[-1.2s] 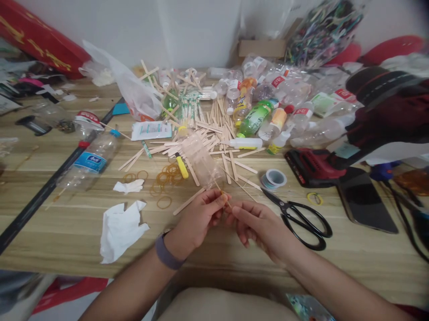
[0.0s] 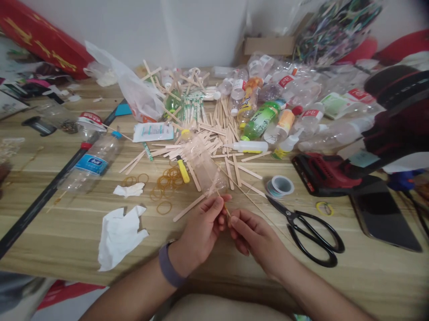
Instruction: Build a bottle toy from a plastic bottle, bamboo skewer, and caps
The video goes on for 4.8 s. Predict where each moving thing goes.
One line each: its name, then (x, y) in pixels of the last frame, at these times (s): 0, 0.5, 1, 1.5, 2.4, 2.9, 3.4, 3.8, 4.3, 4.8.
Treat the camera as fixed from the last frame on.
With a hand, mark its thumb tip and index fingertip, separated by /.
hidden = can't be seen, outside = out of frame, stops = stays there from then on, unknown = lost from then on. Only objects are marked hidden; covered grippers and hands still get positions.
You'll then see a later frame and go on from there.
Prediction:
clear plastic bottle with yellow cap and bamboo skewer: (202, 166) (202, 166) (199, 164) (200, 163) (205, 169) (216, 157) (216, 161) (222, 170) (212, 180) (203, 186)
left hand: (229, 196)/(231, 201) (234, 202)/(239, 213) (228, 197)/(234, 208) (238, 204)/(238, 212) (205, 177)/(217, 179) (229, 187)/(220, 175) (226, 192)/(226, 180) (226, 196)/(231, 183) (223, 200)/(231, 193) (200, 184)/(217, 181)
right hand: (229, 213)/(232, 229) (229, 213)/(230, 230) (229, 214)/(232, 233) (232, 212)/(229, 227) (227, 235)/(225, 245) unknown

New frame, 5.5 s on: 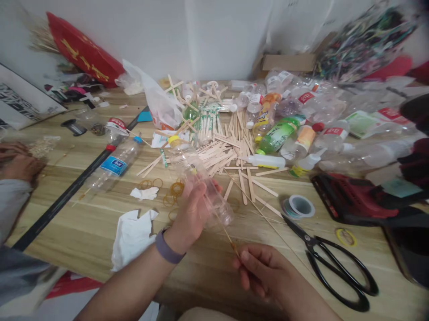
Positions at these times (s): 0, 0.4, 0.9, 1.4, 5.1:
clear plastic bottle with yellow cap and bamboo skewer: (200, 183) (203, 186) (203, 186) (205, 187) (211, 195)
left hand: (206, 181)/(204, 178) (209, 184)/(207, 179) (209, 184)/(208, 180) (211, 185)/(209, 181) (214, 192)/(216, 188)
right hand: (237, 249)/(233, 272) (234, 258)/(244, 270) (239, 252)/(232, 271) (240, 259)/(230, 271) (239, 276)/(247, 282)

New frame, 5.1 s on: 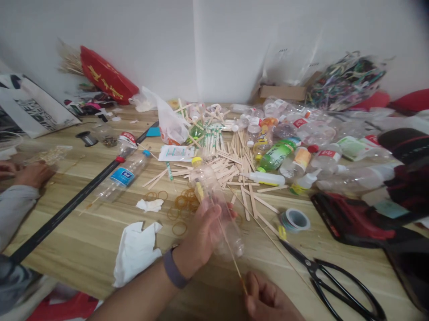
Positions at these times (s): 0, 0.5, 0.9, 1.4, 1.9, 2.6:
clear plastic bottle with yellow cap and bamboo skewer: (216, 208) (216, 207) (215, 207) (215, 207) (229, 222) (221, 211)
left hand: (220, 205)/(220, 201) (223, 207)/(222, 203) (220, 205)/(221, 201) (221, 204)/(221, 202) (236, 216)/(240, 217) (223, 206)/(230, 209)
right hand: (244, 294)/(251, 304) (249, 308)/(248, 310) (244, 296)/(245, 315) (242, 294)/(240, 318) (257, 229)/(255, 216) (286, 228)/(290, 245)

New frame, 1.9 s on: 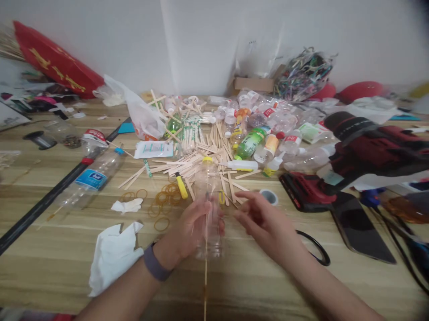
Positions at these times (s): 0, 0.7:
clear plastic bottle with yellow cap and bamboo skewer: (208, 210) (200, 200)
left hand: (213, 202)/(219, 203) (201, 195)/(210, 197)
right hand: (234, 212)/(233, 200) (258, 207)/(263, 221)

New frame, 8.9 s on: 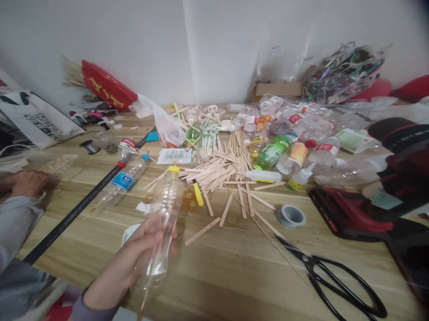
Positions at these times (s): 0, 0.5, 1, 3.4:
clear plastic bottle with yellow cap and bamboo skewer: (163, 227) (178, 237) (190, 241) (194, 242)
left hand: (165, 232)/(172, 217) (187, 248)/(192, 220) (198, 258)/(206, 225) (202, 258)/(208, 227)

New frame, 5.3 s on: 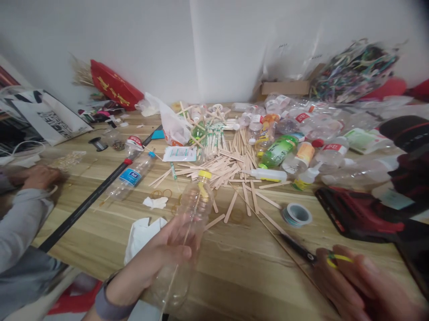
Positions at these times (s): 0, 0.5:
clear plastic bottle with yellow cap and bamboo skewer: (186, 239) (199, 242)
left hand: (192, 253)/(200, 222) (208, 259)/(213, 224)

